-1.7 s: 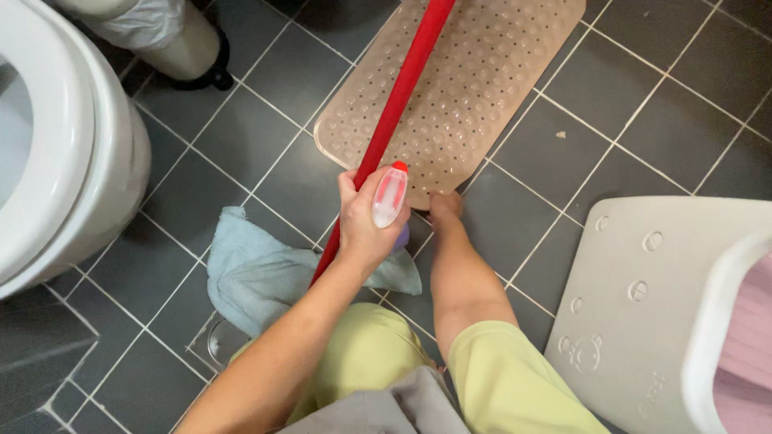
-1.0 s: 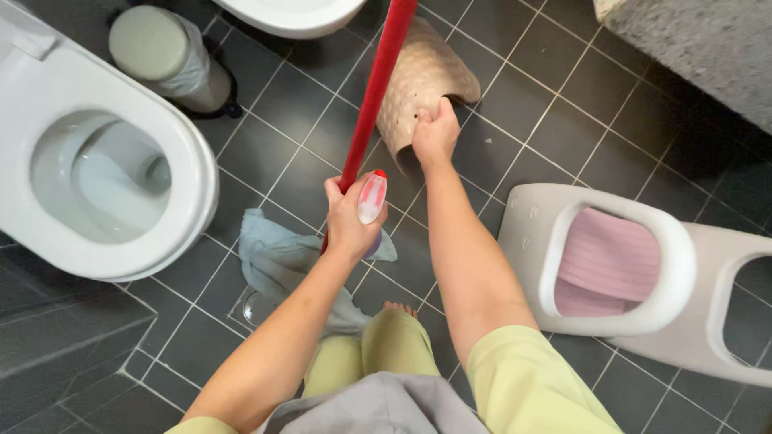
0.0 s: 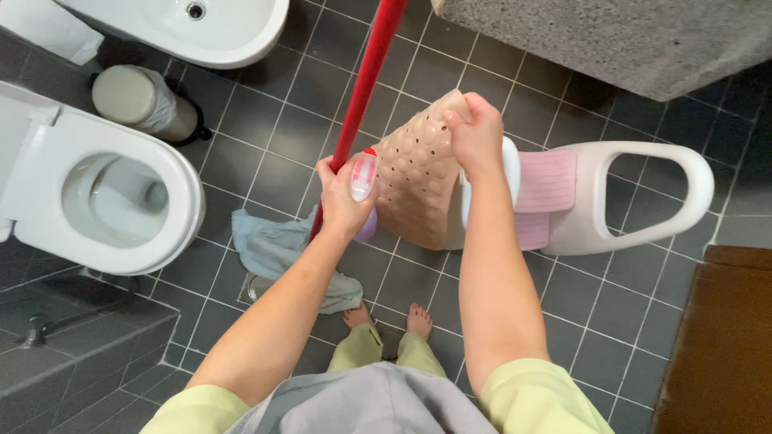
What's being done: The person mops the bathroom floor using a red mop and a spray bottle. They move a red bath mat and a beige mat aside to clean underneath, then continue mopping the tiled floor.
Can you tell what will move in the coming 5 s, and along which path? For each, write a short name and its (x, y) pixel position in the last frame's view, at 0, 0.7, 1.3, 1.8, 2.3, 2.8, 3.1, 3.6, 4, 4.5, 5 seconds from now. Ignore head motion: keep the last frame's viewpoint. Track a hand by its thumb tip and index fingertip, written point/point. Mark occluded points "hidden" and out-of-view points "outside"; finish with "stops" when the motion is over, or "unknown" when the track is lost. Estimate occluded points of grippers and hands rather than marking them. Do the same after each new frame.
red mop with blue cloth: (347, 135) (423, 157) (437, 164) (379, 170) (362, 179) (358, 184) (358, 185) (358, 187) (357, 185) (370, 183) (409, 155)
purple spray bottle with red nozzle: (363, 183) (430, 200) (447, 202) (389, 205) (373, 202) (373, 200) (373, 201) (373, 202) (372, 200) (381, 205) (423, 193)
beige perforated bath mat: (416, 169) (506, 174) (385, 143) (385, 143) (385, 143) (385, 143) (380, 146) (376, 144) (376, 148) (398, 154) (472, 173)
left hand: (376, 187)/(361, 158) (442, 203)/(428, 174) (457, 204)/(443, 181) (397, 209)/(387, 186) (380, 202)/(370, 187) (380, 200)/(367, 185) (380, 200)/(368, 186) (380, 202)/(368, 187) (379, 201)/(369, 186) (390, 206)/(379, 189) (429, 195)/(417, 153)
right hand: (448, 116)/(451, 112) (647, 184)/(671, 178) (505, 188)/(533, 149) (436, 191)/(441, 168) (405, 196)/(420, 186) (400, 176)/(417, 173) (398, 177)/(414, 174) (396, 163)/(403, 167) (384, 172)/(387, 163) (393, 182)/(395, 172) (468, 182)/(469, 171)

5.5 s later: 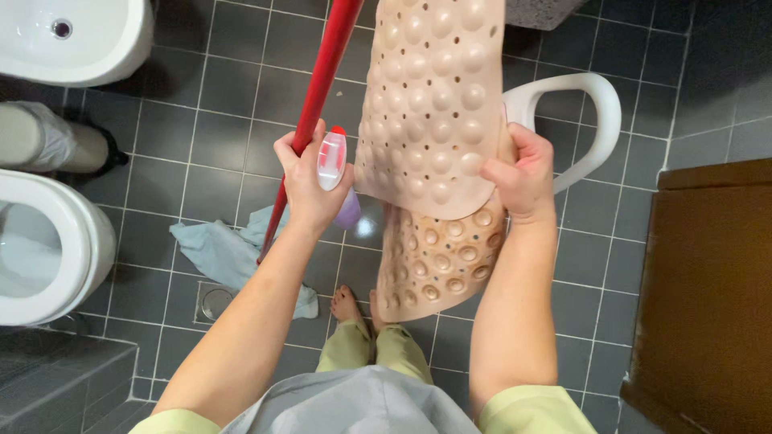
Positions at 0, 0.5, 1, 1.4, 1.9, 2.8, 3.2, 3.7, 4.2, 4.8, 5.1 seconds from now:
red mop with blue cloth: (309, 121) (346, 120) (374, 124) (380, 130) (375, 126) (334, 135) (339, 107) (288, 208) (277, 231) (269, 228) (258, 207)
purple spray bottle with red nozzle: (333, 166) (362, 169) (387, 171) (391, 174) (382, 176) (315, 214) (277, 233) (276, 309) (256, 332) (254, 340) (267, 334)
beige perforated bath mat: (434, 139) (517, 157) (526, 95) (472, 108) (458, 149) stops
left hand: (345, 167)/(319, 124) (373, 174)/(352, 129) (397, 177)/(381, 132) (402, 182)/(387, 132) (395, 180)/(381, 136) (327, 208)/(309, 179) (287, 223)/(268, 196) (280, 259)/(264, 237) (251, 280)/(234, 269) (253, 289)/(233, 269) (265, 285)/(248, 264)
right hand: (479, 164)/(477, 144) (591, 199)/(593, 178) (511, 138)/(519, 143) (445, 145)/(451, 135) (409, 150)/(409, 145) (388, 87)/(396, 90) (395, 99)/(396, 102) (322, 260)/(324, 245) (288, 262)/(291, 249) (317, 289)/(322, 262) (304, 264)/(303, 235)

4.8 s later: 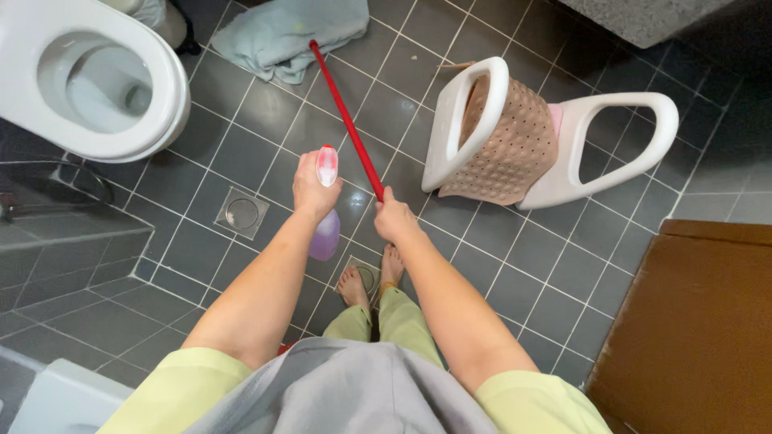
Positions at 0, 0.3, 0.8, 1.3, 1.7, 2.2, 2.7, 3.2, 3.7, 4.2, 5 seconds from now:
red mop with blue cloth: (355, 137) (353, 115) (366, 133) (381, 156) (381, 118) (362, 158) (352, 83) (344, 55) outside outside outside
purple spray bottle with red nozzle: (324, 223) (337, 221) (359, 220) (355, 220) (363, 199) (324, 154) (323, 221) (307, 222) (305, 191) (359, 114) (357, 97)
left hand: (337, 179)/(326, 155) (349, 179)/(340, 155) (364, 181)/(355, 159) (366, 170)/(356, 144) (379, 143)/(359, 112) (339, 146)/(323, 128) (330, 150)/(315, 130) (321, 163)/(309, 140) (327, 144)/(313, 109) (369, 68)/(349, 32) (362, 57)/(341, 26)
right hand: (378, 204)/(387, 184) (375, 178)/(379, 155) (395, 213)/(393, 185) (404, 205)/(395, 180) (392, 183)/(382, 155) (335, 239)/(360, 258) (321, 147)/(345, 157) (312, 127)/(338, 134) (426, 14)/(414, 42) outside outside

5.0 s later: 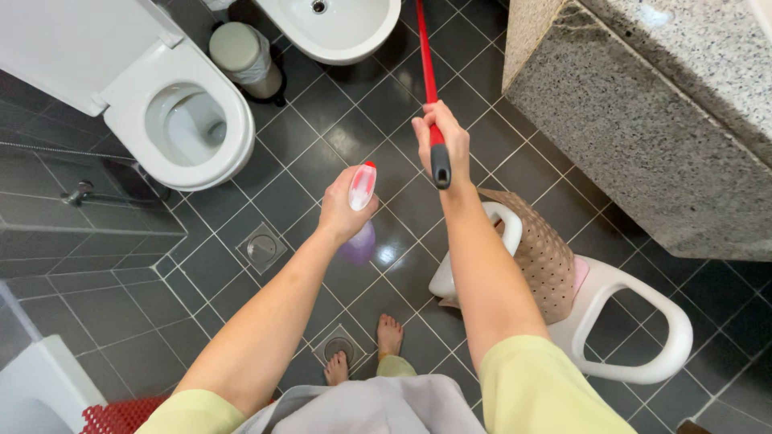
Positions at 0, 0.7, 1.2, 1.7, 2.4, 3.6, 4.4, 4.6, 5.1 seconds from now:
red mop with blue cloth: (428, 75) (378, 162) (330, 312) (367, 350) outside outside outside outside outside
purple spray bottle with red nozzle: (358, 229) (329, 241) (286, 368) (295, 391) outside outside outside outside outside
left hand: (374, 198)/(365, 168) (344, 225)/(339, 210) (284, 283)/(305, 289) (317, 356)/(307, 320) outside/(365, 418) outside outside outside outside
right hand: (415, 119)/(423, 123) (333, 217)/(344, 231) (249, 341)/(265, 358) (320, 373)/(331, 394) outside outside outside outside outside

